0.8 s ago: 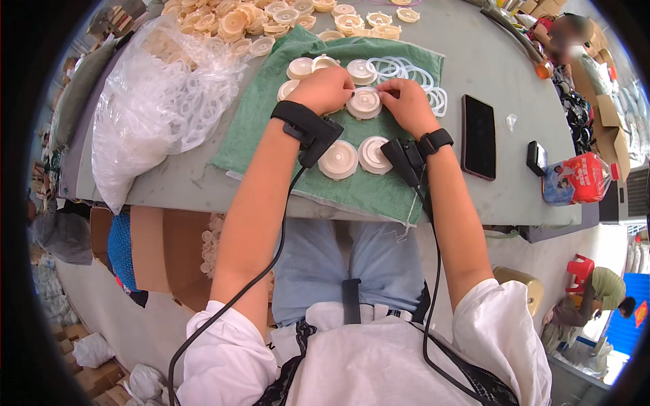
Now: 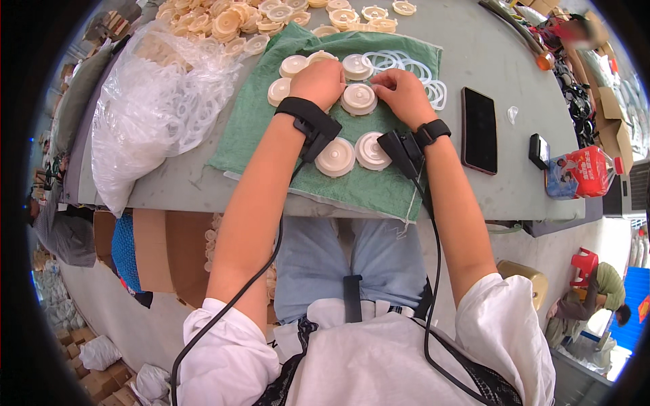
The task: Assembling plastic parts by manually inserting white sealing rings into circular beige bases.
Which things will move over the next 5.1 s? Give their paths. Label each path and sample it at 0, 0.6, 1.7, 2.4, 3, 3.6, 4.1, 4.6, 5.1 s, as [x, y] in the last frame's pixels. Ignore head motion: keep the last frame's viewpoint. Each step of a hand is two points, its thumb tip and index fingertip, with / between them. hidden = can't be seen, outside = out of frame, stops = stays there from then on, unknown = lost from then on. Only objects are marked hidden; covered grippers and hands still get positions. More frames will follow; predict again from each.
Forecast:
round beige plastic base: hidden [324, 101] [312, 91] [370, 180] [368, 190] [370, 189] [371, 186] [370, 189] [255, 151]
white sealing ring: hidden [393, 73] [381, 65] [375, 121] [367, 187] [371, 186] [371, 184] hidden hidden
left hand: [338, 85]/[337, 83] [331, 89]/[331, 76] [318, 108]/[307, 74] [376, 197]/[368, 160] [360, 190]/[351, 171] [349, 196]/[350, 175] [349, 179]/[353, 164] [377, 204]/[361, 171] [265, 160]/[235, 141]
right hand: [374, 90]/[374, 86] [389, 79]/[392, 65] [377, 69]/[371, 55] [393, 116]/[387, 109] [392, 193]/[389, 183] [395, 191]/[392, 178] [388, 175]/[390, 167] [395, 160]/[396, 151] [422, 99]/[428, 92]

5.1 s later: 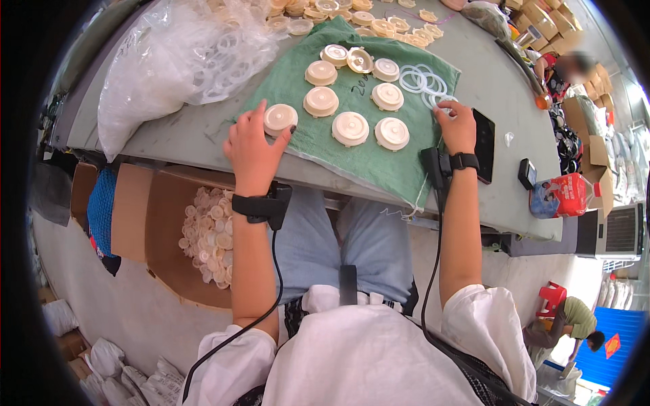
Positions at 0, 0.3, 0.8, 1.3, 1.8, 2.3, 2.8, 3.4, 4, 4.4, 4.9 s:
round beige plastic base: [321, 100] [321, 100] [322, 99] [404, 170] stops
white sealing ring: [444, 105] [435, 106] [435, 107] [416, 162] [405, 169] [405, 169] [401, 171] hidden hidden hidden hidden
left hand: [288, 131]/[263, 106] [306, 117]/[285, 91] [327, 111]/[319, 85] [405, 192]/[403, 154] [394, 173]/[396, 156] [393, 163]/[393, 159] [386, 160]/[387, 150] [390, 176]/[391, 155] [388, 187]/[388, 157] [389, 176]/[389, 159] [388, 171]/[385, 165]
right hand: [435, 112]/[441, 107] [447, 103]/[449, 102] [455, 99]/[450, 96] [435, 148]/[428, 147] [419, 167]/[420, 166] [418, 162]/[418, 160] [414, 160]/[415, 158] [408, 180]/[416, 160] [400, 194]/[410, 161] [401, 195]/[416, 154] [404, 190]/[418, 159]

